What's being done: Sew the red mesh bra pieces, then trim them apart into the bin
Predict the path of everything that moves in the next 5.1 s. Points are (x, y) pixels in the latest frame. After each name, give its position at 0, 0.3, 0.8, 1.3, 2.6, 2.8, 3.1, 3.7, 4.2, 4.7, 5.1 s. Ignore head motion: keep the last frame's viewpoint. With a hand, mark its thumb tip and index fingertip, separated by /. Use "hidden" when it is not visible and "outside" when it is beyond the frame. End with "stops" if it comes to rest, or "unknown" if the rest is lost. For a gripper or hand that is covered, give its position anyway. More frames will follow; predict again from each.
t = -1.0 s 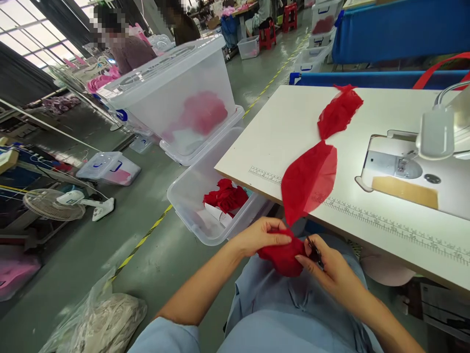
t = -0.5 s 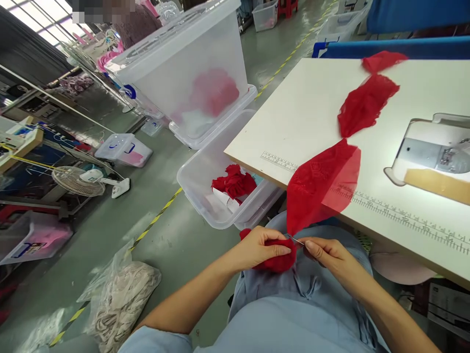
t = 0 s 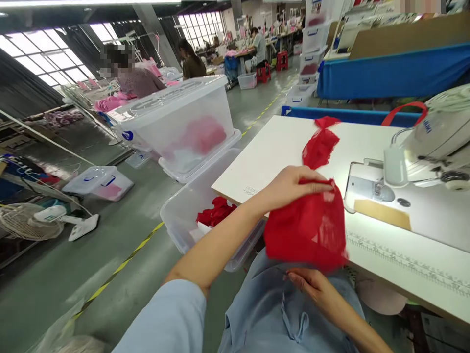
black thread snips: (288, 277) (312, 289) (290, 266) (288, 263) (273, 270) (279, 264) (288, 264) (310, 262) (279, 269) (310, 282) (347, 299)
large bunch of red mesh pieces: (305, 230) (296, 216) (256, 298) (265, 292) (268, 309) (272, 307) (291, 221) (278, 281) (271, 308) (287, 252) (289, 255)
chain of red mesh bra pieces: (319, 152) (315, 156) (306, 176) (307, 174) (296, 181) (303, 176) (303, 176) (311, 176) (312, 182) (332, 164) (329, 168)
left hand: (327, 193)/(329, 193) (292, 177)/(299, 178) (276, 279)/(274, 279) (288, 277)/(289, 279) (277, 286)/(276, 296) (282, 291)/(284, 301) (318, 186)/(317, 185) (293, 263)/(288, 251) (275, 291)/(271, 283) (318, 210)/(317, 211) (299, 224)/(306, 227)
right hand: (288, 271)/(288, 291) (319, 288)/(303, 290) (293, 269)/(284, 272) (291, 265)/(281, 273) (275, 272)/(267, 280) (281, 266)/(273, 281) (284, 278)/(277, 288) (317, 269)/(298, 267) (281, 272)/(268, 275) (287, 281)/(294, 302) (359, 300)/(323, 303)

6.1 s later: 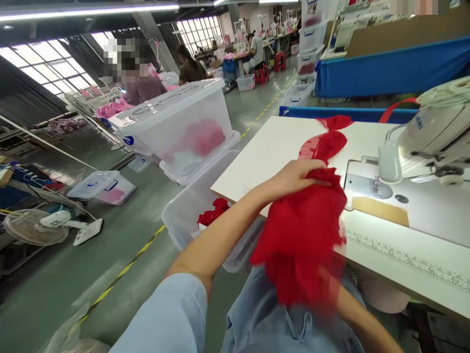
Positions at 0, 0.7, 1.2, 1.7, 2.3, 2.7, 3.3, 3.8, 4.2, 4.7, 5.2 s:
black thread snips: (285, 264) (297, 260) (282, 258) (287, 268) (289, 268) (277, 272) (310, 277) (352, 283) (289, 263) (315, 278) (352, 299)
large bunch of red mesh pieces: (301, 235) (271, 283) (268, 294) (313, 188) (263, 304) (266, 305) (295, 247) (293, 249) (267, 294) (273, 285) (296, 234)
chain of red mesh bra pieces: (323, 149) (322, 174) (316, 177) (336, 140) (311, 183) (306, 185) (318, 153) (315, 163) (317, 178) (324, 171) (334, 153)
left hand: (319, 186)/(325, 186) (273, 273)/(272, 266) (269, 286)/(271, 281) (334, 157)/(332, 158) (266, 285)/(266, 288) (268, 289)/(266, 296) (320, 201)/(319, 196) (294, 219)/(293, 212) (261, 281)/(262, 275) (286, 253)/(291, 244) (295, 200)/(303, 201)
right hand: (293, 270)/(286, 280) (303, 263)/(289, 264) (285, 263)/(277, 266) (288, 274)/(288, 288) (292, 273)/(281, 271) (279, 276)/(270, 283) (290, 275)/(289, 289) (357, 274)/(326, 285) (291, 266)/(281, 266) (298, 266)/(289, 280) (363, 304)/(330, 298)

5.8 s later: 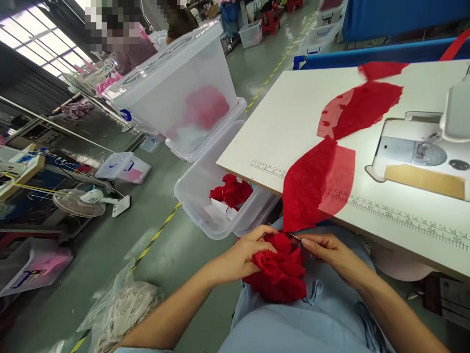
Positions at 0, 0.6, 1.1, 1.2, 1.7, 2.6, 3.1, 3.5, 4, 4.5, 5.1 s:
black thread snips: (296, 237) (294, 236) (326, 261) (333, 267) (302, 236) (297, 233) (323, 274) (310, 230) (288, 232) (312, 242) (362, 264)
large bunch of red mesh pieces: (278, 269) (278, 272) (314, 192) (312, 191) (264, 256) (273, 270) (319, 200) (271, 249) (271, 271) (330, 189) (290, 243)
chain of red mesh bra pieces: (332, 140) (334, 138) (359, 107) (357, 105) (335, 140) (334, 141) (354, 106) (346, 130) (333, 141) (394, 71) (357, 135)
left hand: (270, 264)/(278, 267) (272, 275)/(277, 279) (324, 151)/(325, 137) (322, 155)/(317, 141) (262, 251)/(274, 230) (275, 275)/(297, 261) (321, 159)/(326, 157) (266, 247)/(275, 246) (262, 263)/(268, 262) (358, 141)/(370, 136) (295, 218)/(299, 210)
right hand: (300, 242)/(287, 245) (297, 240)/(289, 245) (328, 264)/(319, 271) (343, 272)/(324, 271) (310, 239)/(294, 241) (301, 237)/(291, 244) (330, 275)/(310, 273) (318, 238)/(300, 235) (291, 234)/(281, 243) unknown

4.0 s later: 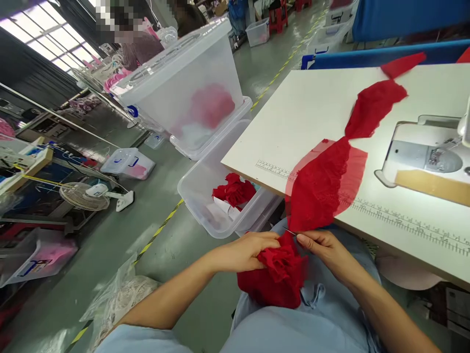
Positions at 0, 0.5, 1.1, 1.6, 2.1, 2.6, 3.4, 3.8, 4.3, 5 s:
black thread snips: (293, 233) (318, 245) (372, 271) (295, 244) (290, 251) (291, 254) (293, 259) (301, 250) (327, 272) (296, 241)
large bunch of red mesh pieces: (275, 273) (339, 192) (295, 246) (266, 266) (264, 269) (264, 270) (265, 271) (267, 276) (314, 207) (271, 271)
chain of red mesh bra pieces: (344, 142) (415, 70) (369, 137) (346, 149) (341, 153) (340, 153) (339, 153) (343, 150) (356, 119) (340, 141)
left hand: (265, 264)/(271, 264) (372, 144)/(384, 138) (300, 220)/(305, 212) (251, 265)/(273, 258) (244, 269)/(272, 265) (244, 274)/(272, 270) (249, 273)/(275, 273) (253, 277)/(280, 270) (323, 171)/(326, 168) (254, 261)/(268, 265)

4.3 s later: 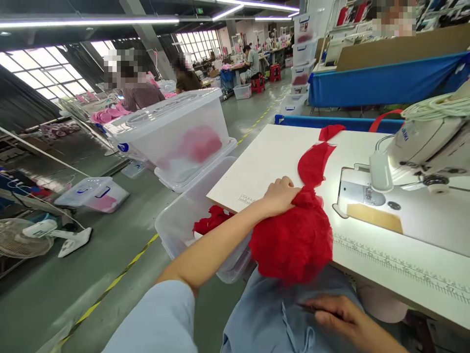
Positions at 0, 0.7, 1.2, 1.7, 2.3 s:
black thread snips: (308, 307) (278, 274) (274, 270) (294, 289) (286, 266)
large bunch of red mesh pieces: (292, 238) (255, 313) (256, 310) (286, 222) (250, 301)
chain of red mesh bra pieces: (314, 165) (303, 182) (304, 180) (319, 156) (314, 182)
left hand: (295, 205)/(298, 202) (237, 303)/(252, 305) (236, 317)/(251, 316) (301, 190)/(306, 181) (247, 296)/(258, 267)
right hand: (313, 310)/(302, 318) (281, 277)/(272, 274) (279, 271)/(268, 275) (293, 293)/(285, 299) (292, 267)/(279, 273)

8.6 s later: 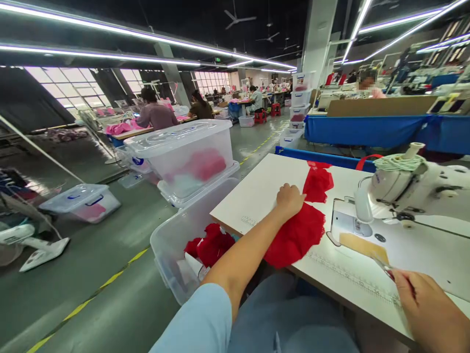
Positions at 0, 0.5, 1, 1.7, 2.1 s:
black thread snips: (385, 269) (305, 310) (271, 320) (296, 329) (313, 335)
chain of red mesh bra pieces: (308, 206) (302, 219) (294, 221) (301, 217) (305, 201)
small bunch of red mesh pieces: hidden (252, 337) (250, 347) (277, 309) (293, 255)
left hand: (302, 196)/(299, 195) (271, 317)/(271, 323) (262, 324)/(262, 338) (296, 271)/(304, 282) (301, 230)/(290, 223)
right hand: (392, 271)/(385, 278) (308, 310)/(294, 308) (272, 320)/(262, 328) (283, 322)/(280, 349) (319, 337)/(304, 345)

